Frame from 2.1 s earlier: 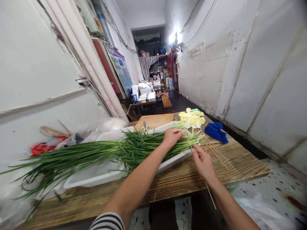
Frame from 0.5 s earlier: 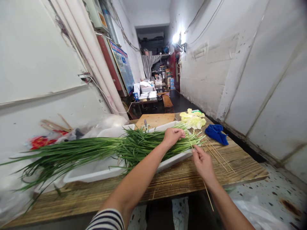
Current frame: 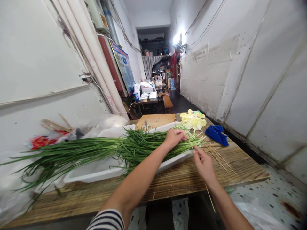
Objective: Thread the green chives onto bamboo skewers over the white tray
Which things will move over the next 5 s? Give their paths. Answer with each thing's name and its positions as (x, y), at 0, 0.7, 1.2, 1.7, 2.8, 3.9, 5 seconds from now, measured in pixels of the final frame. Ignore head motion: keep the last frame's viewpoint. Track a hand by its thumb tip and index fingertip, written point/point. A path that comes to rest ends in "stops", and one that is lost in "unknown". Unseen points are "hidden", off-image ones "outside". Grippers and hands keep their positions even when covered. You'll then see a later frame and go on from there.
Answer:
bamboo skewer: (201, 174) (201, 174) (201, 174) (201, 174) (200, 181) (204, 184) hidden
bunch of green chives: (162, 147) (162, 146) (162, 147) (162, 147) (163, 150) (163, 149) (187, 143)
left hand: (185, 133)/(187, 134) (185, 134)/(188, 135) (185, 133)/(188, 134) (186, 134)/(188, 134) (190, 140)/(190, 140) (182, 138)/(182, 138) unknown
right hand: (194, 151)/(191, 146) (193, 151)/(192, 146) (194, 151)/(192, 146) (194, 151)/(191, 146) (195, 157)/(191, 154) (196, 156)/(192, 154) (194, 156)/(199, 163)

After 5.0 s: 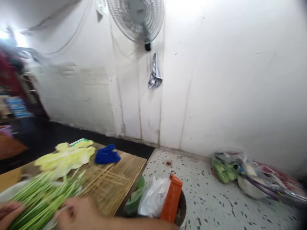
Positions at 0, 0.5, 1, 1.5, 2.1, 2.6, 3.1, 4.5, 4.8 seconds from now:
bamboo skewer: hidden hidden (79, 218) (48, 220) hidden outside outside outside outside
bunch of green chives: (31, 214) outside outside hidden hidden hidden outside outside outside

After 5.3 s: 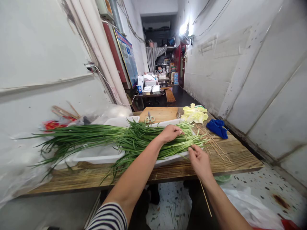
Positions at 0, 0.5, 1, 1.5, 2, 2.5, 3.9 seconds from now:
bamboo skewer: (198, 174) (197, 173) (196, 173) (195, 170) (193, 168) (193, 170) (196, 171)
left hand: (182, 132)/(183, 136) (182, 132)/(184, 135) (182, 132)/(184, 136) (184, 137)/(184, 141) (179, 141)/(181, 141) (183, 132)/(183, 134) (183, 130)/(184, 133)
right hand: (189, 148)/(187, 149) (188, 148)/(187, 148) (188, 148)/(187, 150) (187, 144)/(185, 147) (187, 148)/(185, 142) (188, 147)/(186, 143) (188, 146)/(184, 145)

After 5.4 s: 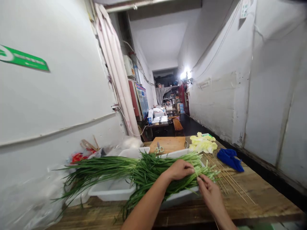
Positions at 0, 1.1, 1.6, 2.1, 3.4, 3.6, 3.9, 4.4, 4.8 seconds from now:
bamboo skewer: (207, 201) (210, 158) (218, 123) (198, 110) (200, 219) (205, 210) (207, 209) (210, 211) (210, 212)
bunch of green chives: (168, 182) (172, 158) (185, 134) (171, 106) (164, 189) (166, 181) stops
left hand: (195, 171)/(192, 176) (181, 166)/(180, 146) (172, 169)/(167, 146) (158, 148)/(148, 130) (196, 163)/(197, 165) (191, 155)/(193, 156) (188, 158)/(190, 159) (189, 161)/(191, 161) (189, 161)/(191, 161)
right hand: (196, 178)/(194, 176) (195, 137)/(190, 137) (202, 108)/(198, 109) (195, 103)/(185, 100) (194, 198)/(192, 194) (196, 178)/(194, 177) (197, 177)/(196, 176) (196, 177)/(193, 175) (197, 177)/(193, 175)

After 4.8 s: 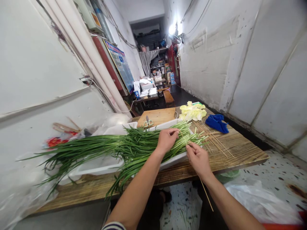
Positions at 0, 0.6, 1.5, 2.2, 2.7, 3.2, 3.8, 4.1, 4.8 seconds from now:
bamboo skewer: (197, 172) (197, 173) (197, 172) (197, 174) (196, 178) (195, 183) (196, 181) (200, 175) (199, 174)
left hand: (178, 132)/(181, 131) (178, 131)/(180, 131) (178, 132)/(180, 131) (171, 138)/(181, 140) (185, 139)/(185, 141) (179, 133)/(180, 133) (181, 134)/(182, 136) (178, 134)/(181, 133) (178, 135)/(179, 133)
right hand: (186, 145)/(182, 144) (186, 145)/(185, 149) (186, 146)/(186, 152) (185, 147)/(183, 148) unknown

